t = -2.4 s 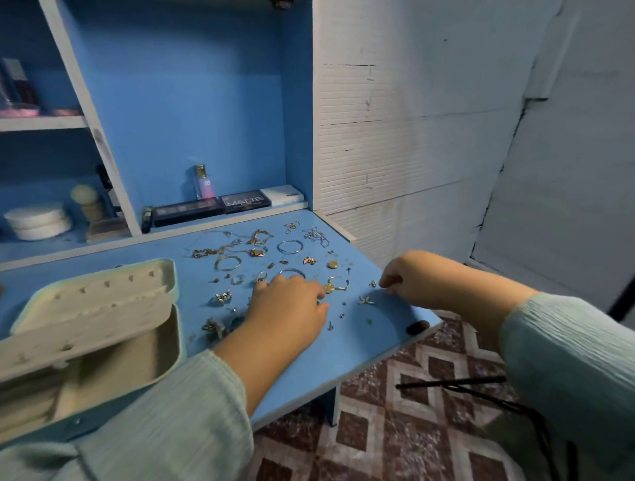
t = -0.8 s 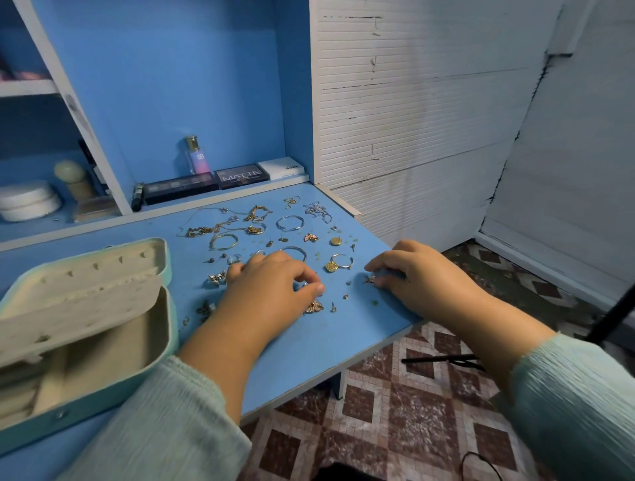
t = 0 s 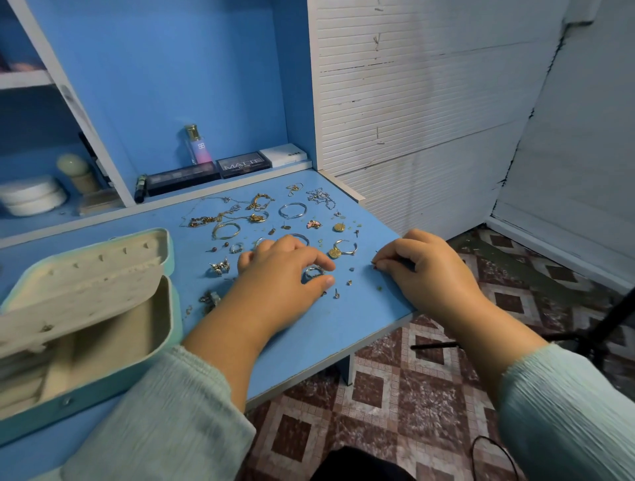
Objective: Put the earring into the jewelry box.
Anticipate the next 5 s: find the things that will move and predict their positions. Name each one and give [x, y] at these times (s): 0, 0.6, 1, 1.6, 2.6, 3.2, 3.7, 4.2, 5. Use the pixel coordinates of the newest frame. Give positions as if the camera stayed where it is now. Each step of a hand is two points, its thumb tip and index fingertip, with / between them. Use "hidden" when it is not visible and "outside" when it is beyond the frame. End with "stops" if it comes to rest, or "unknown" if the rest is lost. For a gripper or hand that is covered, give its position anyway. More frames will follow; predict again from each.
small silver star-shaped earring: [375, 265] [372, 266] [372, 263] [235, 275] [86, 274] [75, 256] [72, 253] hidden hidden
cream earring panel of the jewelry box: [77, 305] [77, 305] [77, 305] [77, 305] [120, 262] [120, 263] [130, 260] [130, 267] [133, 281]
left hand: [336, 268]/[339, 262] [353, 263]/[354, 266] [347, 249]/[351, 251] [192, 252]/[206, 250] [9, 230]/[11, 230] [15, 218]/[21, 214] [20, 224]/[20, 220] [56, 257]/[61, 227] [82, 281]/[84, 260]
right hand: [380, 257]/[372, 261] [378, 258]/[372, 261] [376, 255]/[370, 257] [242, 274]/[227, 271] [94, 270]/[84, 262] [82, 250]/[79, 240] [77, 246]/[100, 206] [98, 274]/[115, 260] [78, 293]/[118, 277]

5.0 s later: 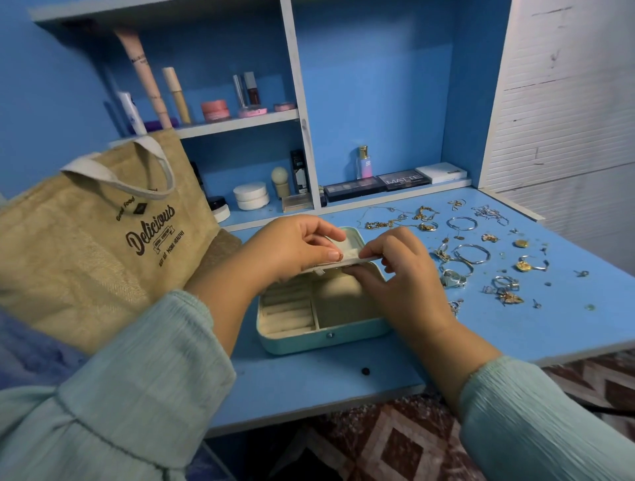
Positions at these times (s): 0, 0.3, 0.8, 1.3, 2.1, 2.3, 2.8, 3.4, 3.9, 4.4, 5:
cream earring panel of the jewelry box: [322, 267] [322, 269] [318, 269] [318, 271] [317, 270] [317, 272] [316, 273] [317, 275] [343, 267] [345, 264] [342, 290]
left hand: [344, 255]/[350, 240] [344, 258]/[352, 244] [348, 258]/[355, 253] [346, 262]/[348, 262] [344, 255]/[342, 260] [344, 260]/[344, 263] [347, 258]/[346, 262] [344, 257]/[339, 265] [349, 249]/[352, 254] [347, 265]/[351, 246] [393, 271]/[379, 270]
right hand: [345, 262]/[361, 257] [348, 266]/[362, 258] [348, 267]/[363, 259] [351, 268]/[365, 262] [351, 269]/[364, 260] [350, 268]/[364, 261] [350, 270]/[363, 261] [350, 270]/[363, 261] [351, 265]/[365, 258] [367, 265]/[362, 254] [454, 248]/[449, 254]

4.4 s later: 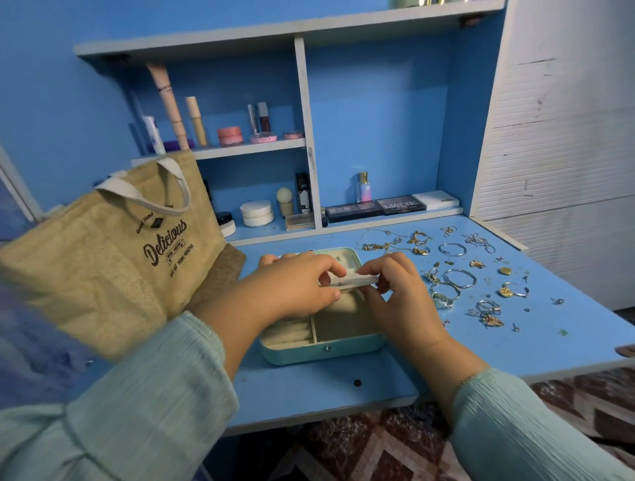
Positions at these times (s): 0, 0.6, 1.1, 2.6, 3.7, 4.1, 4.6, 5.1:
ornate gold stud earring: [477, 264] [477, 264] [477, 264] [478, 259] [390, 270] [377, 288] [375, 280] [352, 251]
cream earring panel of the jewelry box: [342, 283] [339, 307] [339, 307] [339, 307] [339, 307] [347, 288] [353, 276] [344, 256]
left hand: [344, 285]/[348, 267] [385, 292]/[373, 290] [429, 260]/[413, 260] [461, 240]/[457, 250] [361, 266]/[362, 275] [349, 317]/[352, 317] [343, 288]/[341, 292] [331, 237]/[331, 239]
right hand: [363, 285]/[358, 275] [442, 273]/[437, 278] [492, 263]/[485, 258] [494, 251]/[484, 255] [399, 264]/[398, 266] [385, 288]/[381, 283] [379, 274]/[385, 266] [356, 245]/[358, 244]

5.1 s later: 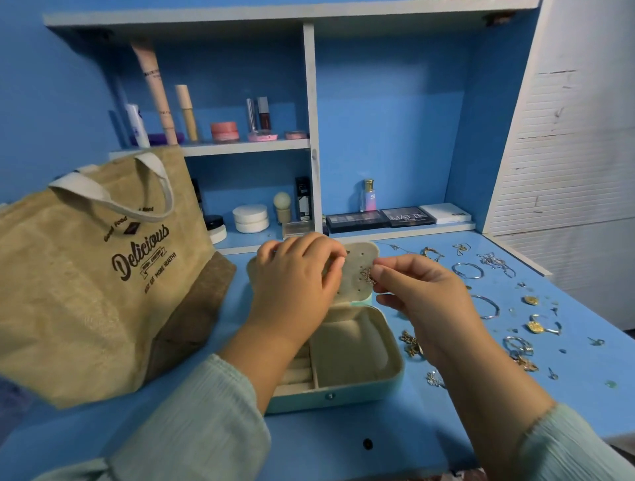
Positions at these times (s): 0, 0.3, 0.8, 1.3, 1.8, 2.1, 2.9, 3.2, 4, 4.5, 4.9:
ornate gold stud earring: [364, 275] [357, 271] [365, 270] [360, 271] [360, 274] [358, 273] [359, 271] [358, 276] [360, 284] [361, 288] [362, 289]
cream earring panel of the jewelry box: [348, 273] [346, 272] [347, 274] [346, 276] [346, 276] [346, 277] [349, 279] [341, 284] [312, 290] stops
left hand: [340, 256]/[339, 258] [335, 250]/[336, 250] [335, 252]/[337, 254] [336, 257]/[338, 257] [337, 258]/[338, 258] [338, 259]/[338, 259] [345, 264]/[343, 266] [342, 251]/[345, 253] [362, 267]/[366, 272] [364, 271]/[369, 273] [366, 275]/[370, 277]
right hand: [369, 267]/[373, 267] [357, 259]/[361, 261] [363, 259]/[366, 250] [360, 270]/[367, 252] [359, 272]/[374, 258] [357, 272]/[373, 256] [361, 263]/[373, 255] [361, 271]/[374, 266] [358, 283]/[371, 277] stops

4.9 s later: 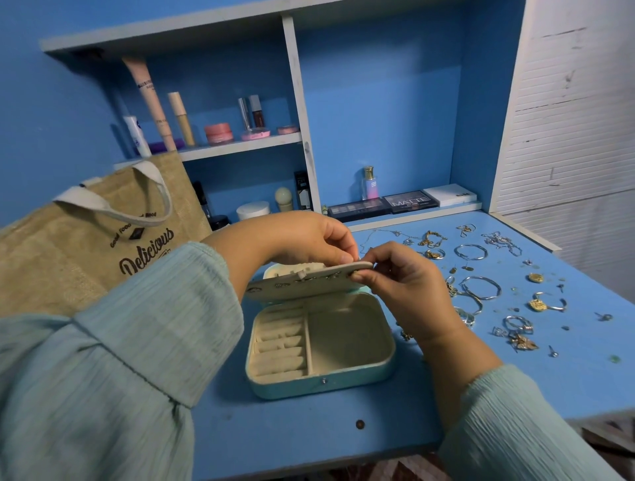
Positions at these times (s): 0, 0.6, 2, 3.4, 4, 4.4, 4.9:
ornate gold stud earring: [350, 276] [350, 275] [348, 273] [348, 269] [364, 296] hidden hidden
cream earring panel of the jewelry box: [307, 283] [306, 280] [306, 279] [337, 268] [356, 281] [357, 298] [285, 312]
left hand: [355, 262]/[358, 264] [357, 263]/[358, 270] [351, 260]/[357, 264] [329, 253]/[336, 247] [356, 282]/[359, 275] [351, 309]/[354, 294] [391, 304]/[397, 296]
right hand: [349, 275]/[361, 267] [349, 274]/[366, 264] [348, 272]/[366, 262] [350, 275]/[354, 246] [398, 278]/[392, 282] [383, 299]/[372, 294] [420, 297]/[415, 301]

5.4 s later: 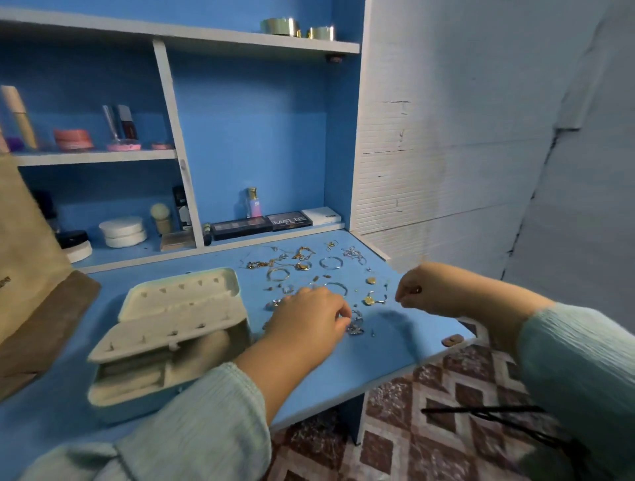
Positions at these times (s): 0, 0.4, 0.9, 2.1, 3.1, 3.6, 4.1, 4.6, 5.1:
tiny silver stud earring: [404, 304] [404, 304] [396, 306] [393, 288] [388, 285] [388, 286] [385, 284] [285, 308] [182, 334]
cream earring panel of the jewelry box: [169, 328] [169, 328] [169, 328] [169, 328] [169, 328] [169, 328] [169, 328] [169, 328] [197, 300]
left hand: [350, 306]/[352, 305] [355, 298]/[356, 290] [357, 306]/[356, 306] [331, 285]/[342, 282] [348, 277]/[361, 281] [348, 267]/[356, 272] [348, 262]/[347, 268] [256, 272]/[258, 277] [113, 292]/[121, 297]
right hand: [400, 299]/[396, 301] [411, 295]/[397, 292] [401, 297]/[389, 299] [395, 285]/[391, 284] [389, 285]/[383, 282] [386, 284]/[385, 286] [385, 281]/[382, 285] [284, 299]/[291, 306] [194, 322]/[195, 332]

